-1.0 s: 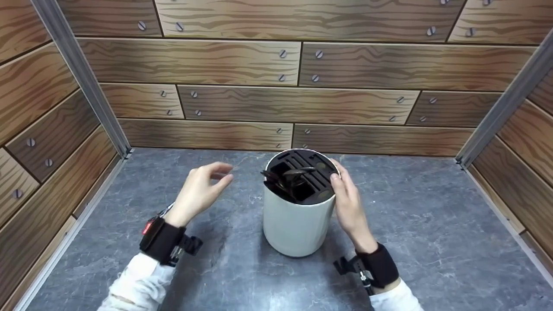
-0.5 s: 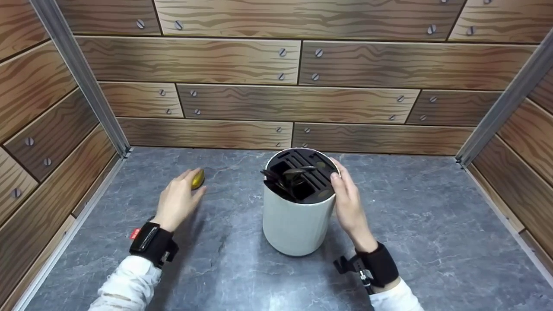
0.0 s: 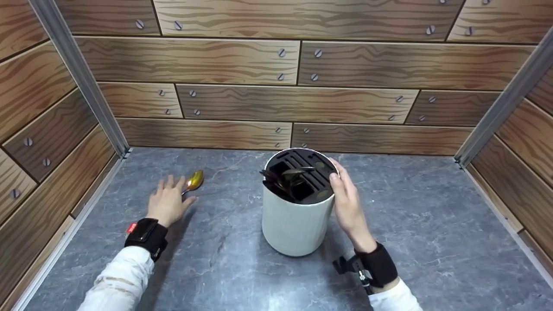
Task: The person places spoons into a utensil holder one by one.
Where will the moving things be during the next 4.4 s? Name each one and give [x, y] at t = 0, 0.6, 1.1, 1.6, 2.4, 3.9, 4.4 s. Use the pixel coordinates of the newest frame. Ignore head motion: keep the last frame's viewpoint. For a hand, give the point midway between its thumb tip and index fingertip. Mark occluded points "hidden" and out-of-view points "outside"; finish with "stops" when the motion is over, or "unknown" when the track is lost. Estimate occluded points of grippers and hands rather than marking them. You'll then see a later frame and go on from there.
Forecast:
gold spoon with ornate dark handle: [192, 184] [192, 184] [191, 184] [192, 184] [198, 191] [204, 162] [204, 165]
left hand: [200, 190] [199, 194] [198, 197] [193, 197] [198, 203] [221, 176] [222, 177]

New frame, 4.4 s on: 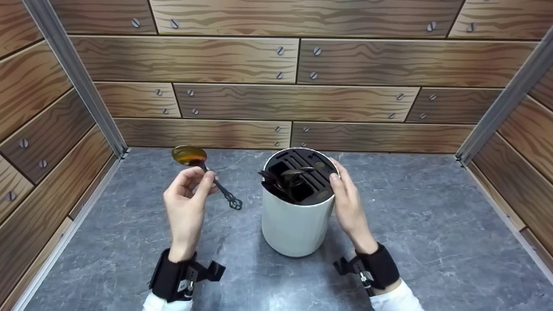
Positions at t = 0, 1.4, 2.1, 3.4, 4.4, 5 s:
gold spoon with ornate dark handle: [201, 167] [234, 124] [274, 134] [287, 154] [288, 158] [291, 170]
left hand: [221, 178] [251, 138] [285, 146] [295, 165] [296, 171] [297, 174]

